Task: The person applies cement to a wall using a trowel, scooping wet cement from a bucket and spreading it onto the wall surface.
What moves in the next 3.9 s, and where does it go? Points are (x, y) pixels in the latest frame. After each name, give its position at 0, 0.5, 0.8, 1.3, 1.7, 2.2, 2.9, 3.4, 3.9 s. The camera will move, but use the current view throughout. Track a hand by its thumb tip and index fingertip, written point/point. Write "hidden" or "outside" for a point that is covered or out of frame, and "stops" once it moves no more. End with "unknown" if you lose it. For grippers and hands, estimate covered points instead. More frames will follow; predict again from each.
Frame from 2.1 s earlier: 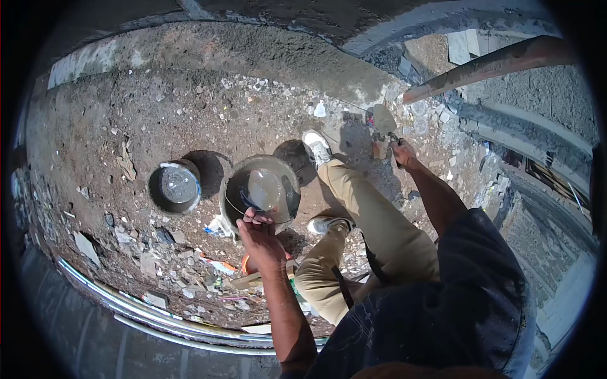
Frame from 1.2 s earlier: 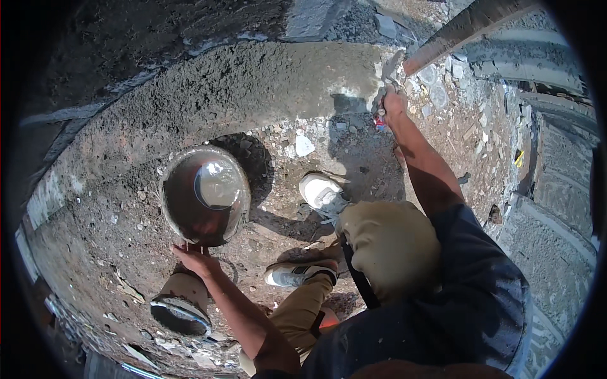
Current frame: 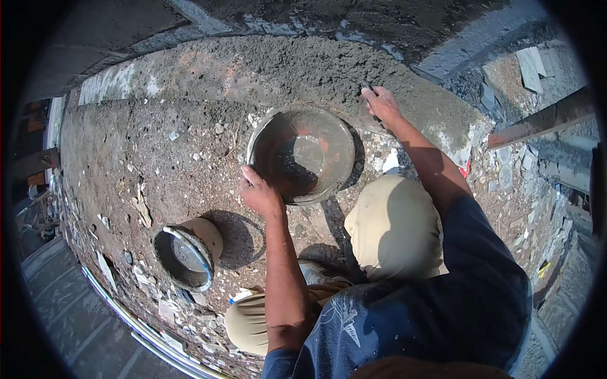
metal trowel with dark handle: (363, 83) (372, 86) (320, 139) (427, 127) (446, 127) (436, 116) (451, 164) (469, 150) (412, 132)
left hand: (245, 164)/(256, 172) (248, 151)/(259, 161) (246, 148)/(259, 153) (237, 168)/(251, 164) (240, 160)/(255, 160) (240, 162)/(252, 164) (241, 160)/(253, 160) (242, 156)/(254, 155) (237, 165)/(253, 161)
right hand: (364, 88)/(367, 97) (384, 103)/(392, 100) (355, 150)/(354, 132) (444, 155)/(448, 148) (447, 145)/(455, 141) (437, 145)/(445, 137) (428, 172)/(437, 172) (447, 145)/(453, 149) (433, 158)/(437, 152)

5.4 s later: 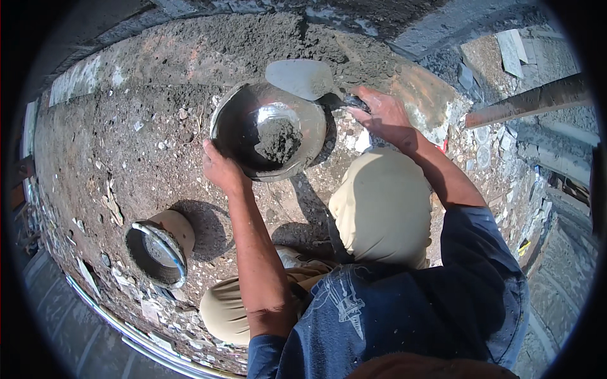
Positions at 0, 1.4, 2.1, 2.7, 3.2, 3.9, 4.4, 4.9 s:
metal trowel with dark handle: (307, 82) (367, 82) (299, 76) (372, 71) (406, 81) (357, 83) (321, 73) (305, 54)
right hand: (353, 108)/(356, 94) (387, 86)/(392, 77) (340, 94)/(342, 75) (360, 83)/(370, 82) (386, 82)/(387, 88) (363, 124)/(373, 109) (338, 76)/(343, 67) (321, 51)/(328, 43)

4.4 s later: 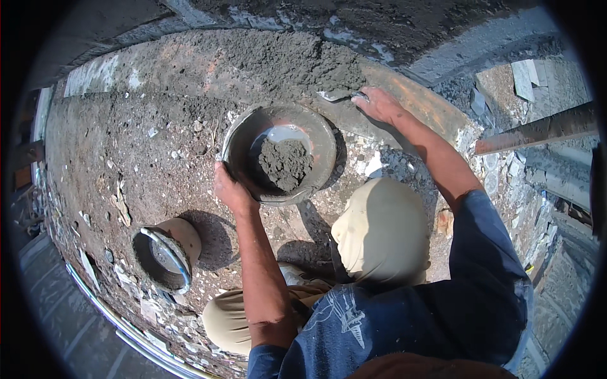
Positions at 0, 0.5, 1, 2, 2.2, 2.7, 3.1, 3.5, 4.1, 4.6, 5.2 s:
wide cement-coated bucket: (279, 153) (282, 152) (273, 152) (293, 149) (288, 151) (285, 152) (278, 154) (283, 150) stops
metal trowel with dark handle: (338, 95) (323, 75) (278, 110) (333, 136) (320, 159) (287, 155) (249, 187) (263, 124) (285, 152) (264, 154) (283, 158)
left hand: (218, 163)/(232, 156) (219, 161)/(231, 155) (218, 156)/(235, 155) (238, 149)/(255, 152) (235, 150)/(251, 154) (229, 156)/(248, 158) (227, 153)/(245, 151) (232, 149)/(245, 156) (233, 149)/(249, 155) (232, 157)/(248, 162) (233, 155)/(249, 159)
right hand: (354, 99)/(360, 89) (339, 74)/(347, 66) (327, 108)/(320, 98) (339, 125)/(339, 115) (330, 159)/(334, 144) (314, 144)/(307, 141) (274, 168)/(282, 164) (292, 109)/(290, 106) (308, 145)/(307, 136) (290, 154)/(293, 151) (305, 153)/(310, 134)

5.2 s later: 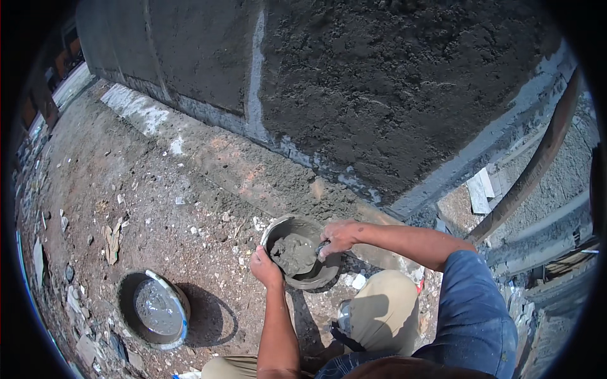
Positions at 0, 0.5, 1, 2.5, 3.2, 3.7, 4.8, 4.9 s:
metal trowel with dark handle: (302, 255) (307, 218) (408, 38) (323, 194) (303, 172) (310, 217) (319, 228) (319, 257)
right hand: (321, 253)/(324, 242) (334, 224)/(334, 221) (407, 98)/(416, 83) (367, 198)/(358, 185) (319, 184)/(315, 174) (345, 210)/(334, 199) (344, 231)/(343, 228) (342, 253)/(341, 248)

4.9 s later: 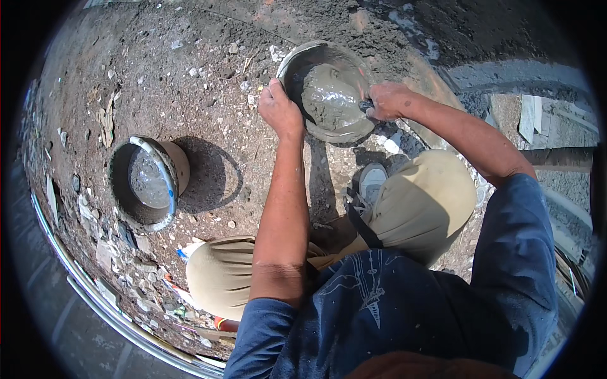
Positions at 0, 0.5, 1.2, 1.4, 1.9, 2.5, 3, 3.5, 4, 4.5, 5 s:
wide cement-coated bucket: (326, 92) (324, 93) (324, 92) (324, 92) (327, 91) (322, 92) (325, 92) (326, 92) (334, 102) hidden hidden
metal trowel with dark handle: (343, 104) (317, 102) (320, 56) (336, 80) (326, 84) (326, 83) (333, 64) (321, 68) (351, 112) hidden hidden
left hand: (270, 79)/(279, 89) (269, 79)/(279, 90) (268, 81)/(274, 90) (270, 80)/(274, 90) (269, 77)/(279, 87) (265, 80)/(274, 91) (312, 116)/(303, 122) (327, 126)/(329, 120) (334, 187)/(322, 184) unknown
right hand: (374, 105)/(373, 98) (353, 105)/(350, 91) (359, 64)/(355, 59) (373, 85)/(372, 83) (355, 91)/(359, 80) (367, 93)/(362, 81) (362, 72)/(361, 69) (354, 71)/(346, 66) (415, 126)/(398, 98) unknown

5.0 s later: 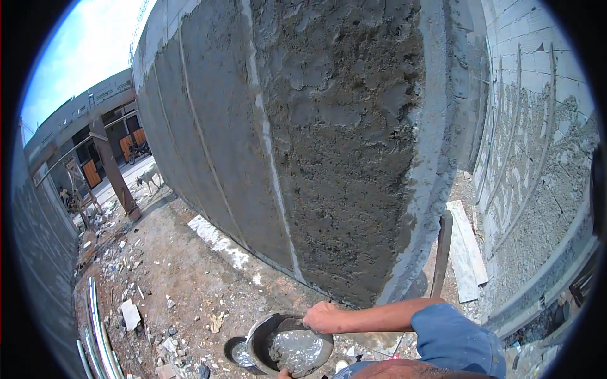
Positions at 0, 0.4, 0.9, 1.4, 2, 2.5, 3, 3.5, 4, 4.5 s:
wide cement-coated bucket: (289, 345) (282, 377) outside outside outside outside outside outside outside (287, 362)
metal trowel with dark handle: (292, 325) (296, 365) outside outside outside (277, 370) outside (264, 358) (323, 291) (297, 371)
left hand: (292, 369)/(289, 361) outside outside outside outside outside outside outside outside outside
right hand: (317, 324)/(316, 322) (322, 368)/(321, 358) outside outside outside/(298, 378) (303, 371)/(295, 361) outside (300, 344)/(300, 347) (366, 287)/(356, 278) (325, 366)/(313, 357)

